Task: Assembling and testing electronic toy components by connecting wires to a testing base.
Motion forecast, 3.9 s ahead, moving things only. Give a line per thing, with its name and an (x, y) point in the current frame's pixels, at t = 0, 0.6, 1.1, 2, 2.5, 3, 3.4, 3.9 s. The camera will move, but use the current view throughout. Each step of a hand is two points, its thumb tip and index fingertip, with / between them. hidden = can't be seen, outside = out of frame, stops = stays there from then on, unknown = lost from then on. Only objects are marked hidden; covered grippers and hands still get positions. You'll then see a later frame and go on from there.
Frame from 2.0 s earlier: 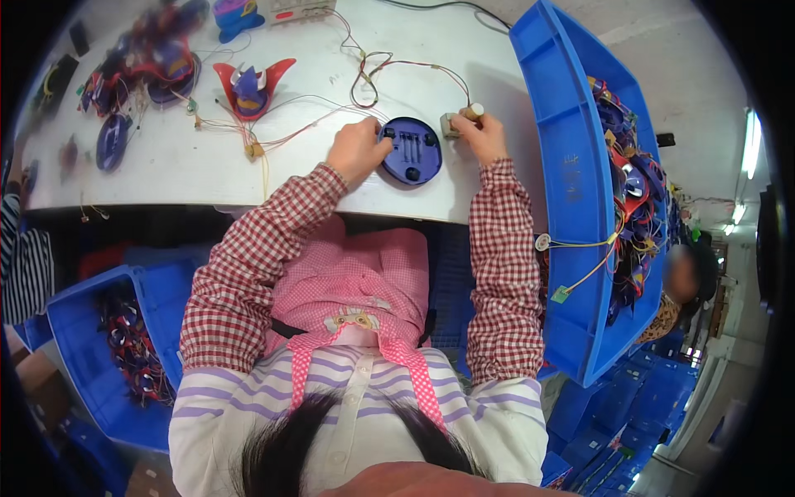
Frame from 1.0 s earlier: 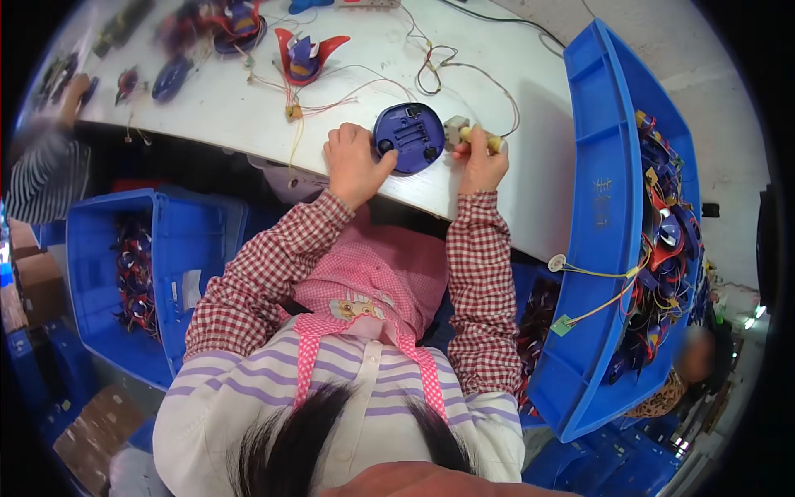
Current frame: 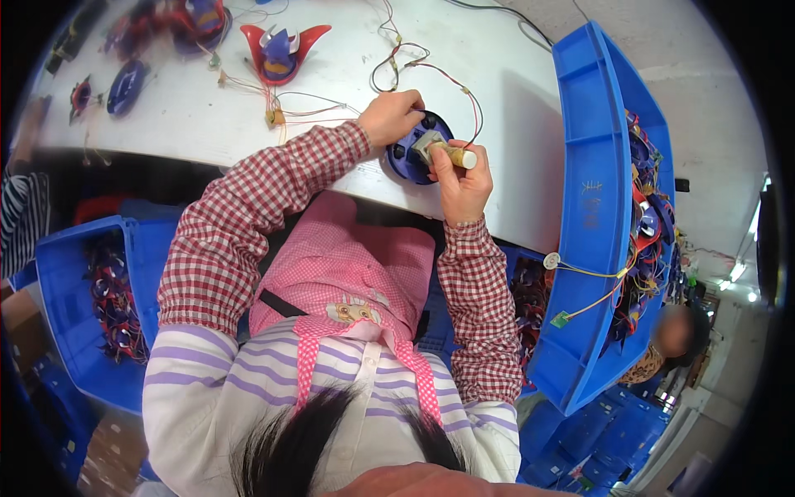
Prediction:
wire harness with circuit boards and speaker: (273, 117) (273, 117) (273, 117) (267, 112) (267, 120) (278, 140) (285, 136) (299, 134)
left hand: (420, 118)/(419, 112) (428, 121)/(421, 119) (428, 123)/(423, 120) (222, 94)/(230, 64) (252, 140)/(256, 143) (269, 180)/(278, 179) (262, 192)/(265, 180) (296, 220)/(296, 207)
right hand: (437, 152)/(449, 146) (437, 155)/(449, 147) (430, 159)/(439, 151) (269, 130)/(275, 103) (294, 127)/(294, 107) (282, 179)/(284, 166) (305, 124)/(307, 117) (310, 126)/(313, 123)

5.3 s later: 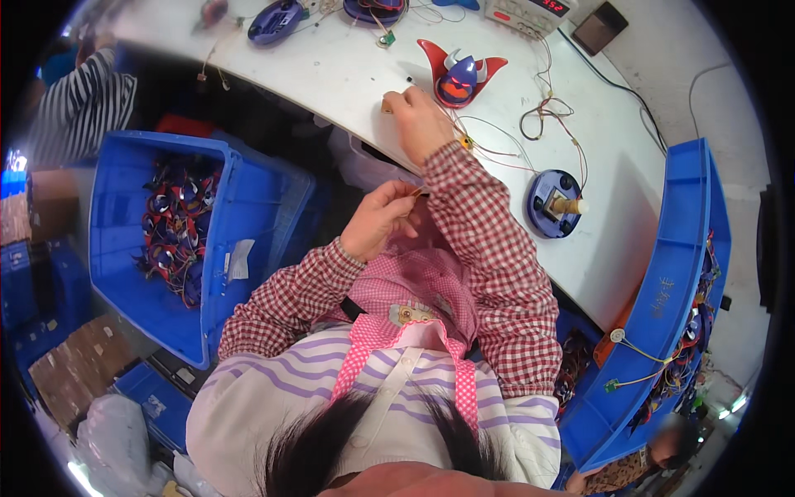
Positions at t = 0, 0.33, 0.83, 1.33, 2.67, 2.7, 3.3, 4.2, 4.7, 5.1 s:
round purple toy base: (554, 204) (554, 204) (554, 204) (554, 204) (554, 204) (554, 204) (548, 201) (538, 199) stops
wired test probe with wooden handle: (565, 205) (565, 205) (565, 205) (565, 205) (565, 205) (565, 205) (561, 204) (604, 205) stops
purple toy head with red collar: (460, 76) (460, 76) (460, 76) (460, 76) (460, 76) (460, 76) (460, 76) (460, 76) (488, 55) (537, 189)
wire harness with circuit boards and speaker: (457, 140) (456, 150) (464, 152) (469, 150) (479, 127) (477, 125) (468, 127) (468, 127) (469, 112) hidden
left hand: (412, 198)/(419, 193) (422, 173)/(427, 180) (451, 195)/(453, 205) (447, 195)/(447, 202) (452, 154)/(452, 151) (449, 151)/(450, 145) (537, 226)/(555, 169) (468, 89)/(424, 54) (486, 72)/(466, 54) (518, 204)/(521, 171)
right hand: (402, 119)/(388, 100) (450, 182)/(432, 161) (458, 206)/(456, 182) (468, 210)/(469, 200) (495, 208)/(512, 196) (501, 214)/(520, 201) (544, 196)/(557, 190) (554, 173)/(567, 159) (495, 112)/(504, 112) (534, 208)/(547, 201)

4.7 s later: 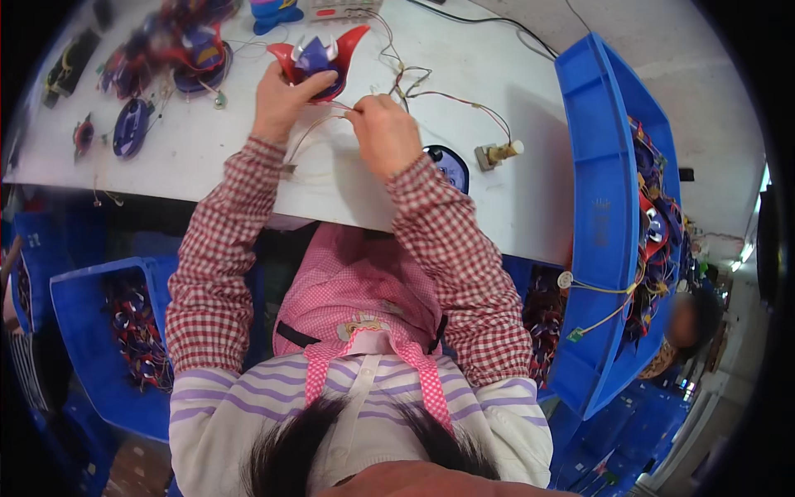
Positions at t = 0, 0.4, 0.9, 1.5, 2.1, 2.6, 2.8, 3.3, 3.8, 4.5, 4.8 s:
round purple toy base: (447, 169) (447, 169) (423, 168) hidden hidden hidden hidden hidden hidden hidden hidden
purple toy head with red collar: (317, 63) (428, 189) (385, 229) hidden hidden hidden hidden hidden hidden hidden hidden
blue plastic bin of toy parts: (617, 224) (617, 224) (617, 224) (617, 224) (617, 224) (617, 224) (514, 286) (519, 265) (530, 239) (144, 376) (146, 397)
left hand: (327, 78)/(305, 68) (404, 197)/(398, 161) (420, 228)/(404, 147) (72, 217)/(64, 203) (90, 191)/(86, 186) (310, 332)/(319, 333) (410, 294)/(460, 309) (442, 290)/(447, 288) (350, 453)/(345, 455) (200, 464)/(201, 469) (228, 462)/(221, 464)
right hand: (349, 114)/(360, 109) (431, 187)/(442, 175) (431, 194)/(451, 171) (327, 272)/(332, 259) (257, 322)/(257, 320) (563, 272)/(580, 232) (642, 283)/(643, 290) (618, 271)/(624, 252) (709, 242)/(709, 212) (31, 218)/(28, 239) (57, 336)/(52, 295)

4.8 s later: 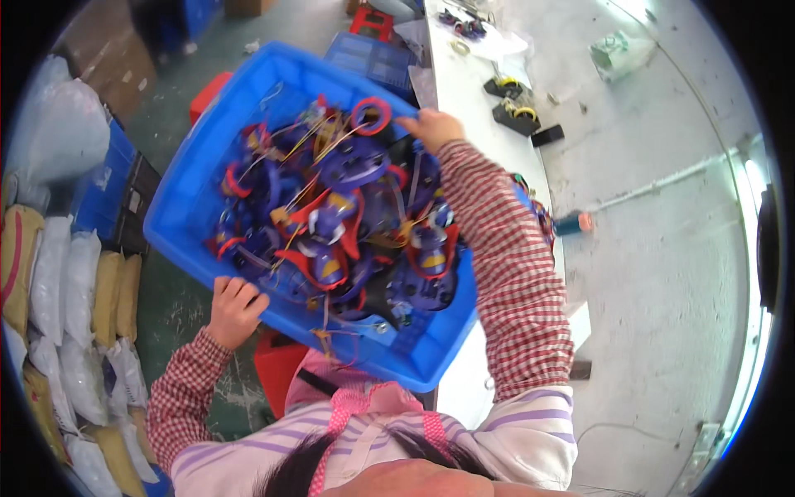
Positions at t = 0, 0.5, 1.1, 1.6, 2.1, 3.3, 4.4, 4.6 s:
blue plastic bin of toy parts: (323, 217) (324, 226) (316, 229) (315, 235) (329, 219) stops
purple toy head with red collar: (375, 122) (375, 122) (375, 122) (375, 122) (375, 122) (375, 122) (350, 122) (385, 120)
wire harness with circuit boards and speaker: hidden hidden hidden hidden hidden hidden (343, 133) (377, 118)
left hand: (261, 306)/(263, 300) (276, 314)/(277, 303) (281, 316)/(281, 305) (288, 328)/(290, 302) (352, 227)/(358, 211) (325, 200)/(326, 184) (267, 24)/(273, 14) outside
right hand: (397, 122)/(424, 129) (355, 120)/(371, 136) (359, 114)/(360, 134) (371, 108)/(369, 101) (421, 161)/(420, 149) (379, 247)/(382, 237) (331, 165)/(350, 120) (345, 151)/(374, 106)

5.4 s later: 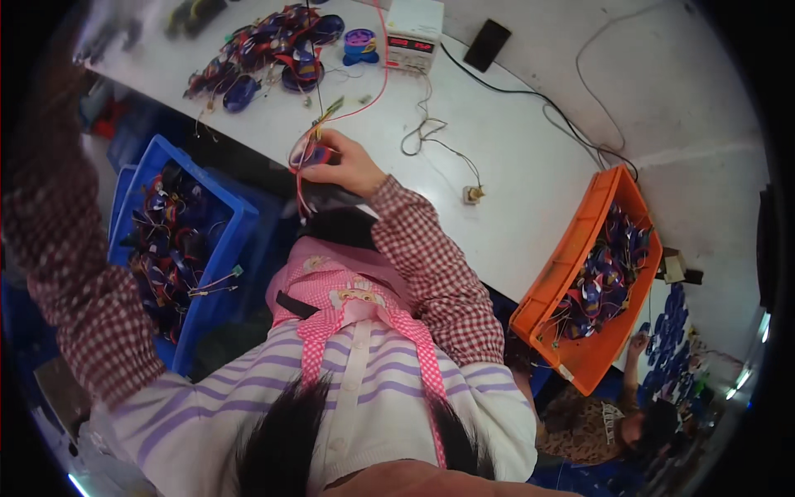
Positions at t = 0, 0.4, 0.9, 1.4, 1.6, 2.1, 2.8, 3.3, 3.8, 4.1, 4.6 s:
wired test probe with wooden handle: (473, 195) (473, 195) (473, 195) (473, 195) (473, 195) (480, 188) (449, 178) (439, 184) (439, 177) (434, 183) (434, 183)
round purple toy base: hidden (302, 28) (297, 165) (265, 134) (338, 154) (432, 181) (438, 180) (443, 185) (429, 183) stops
purple toy head with red collar: (313, 154) (359, 119) (356, 115) (377, 126) stops
wire harness with circuit boards and speaker: (323, 118) (398, 139) (350, 166) (383, 198) stops
left hand: (165, 7)/outside (243, 57)/(250, 24) (269, 175)/(275, 166) (251, 146)/(253, 137) (314, 159)/(322, 154) (408, 193)/(424, 183) (427, 166)/(421, 158) (429, 170)/(426, 163) (422, 165)/(421, 157) (370, 177)/(369, 171) (378, 194)/(385, 184)
right hand: (307, 181)/(308, 138) (344, 130)/(351, 112) (357, 120)/(353, 108) (374, 200)/(381, 204) (378, 269)/(386, 265) (470, 179)/(488, 176) (451, 170)/(462, 174) (441, 183)/(449, 181) (429, 175)/(443, 175) (451, 208)/(458, 204) (419, 215)/(420, 207)

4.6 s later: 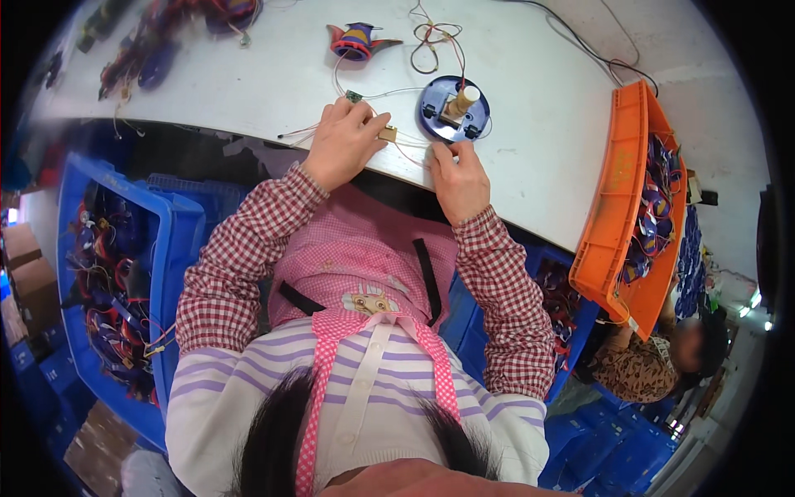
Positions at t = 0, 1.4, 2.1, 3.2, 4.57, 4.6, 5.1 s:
wire harness with circuit boards and speaker: (386, 133) (379, 138) (375, 135) (392, 147) (396, 108) (396, 107) (389, 117)
left hand: (377, 135)/(385, 118) (372, 143)/(378, 123) (356, 93)/(354, 89) (379, 130)/(382, 125) (394, 111)/(394, 92) (395, 112)/(396, 93) (394, 122)/(396, 104)
right hand: (440, 156)/(440, 145) (396, 134)/(401, 133) (440, 154)/(447, 146) (429, 155)/(436, 152) (407, 129)/(412, 118) (405, 125)/(409, 114) (404, 119)/(405, 108)

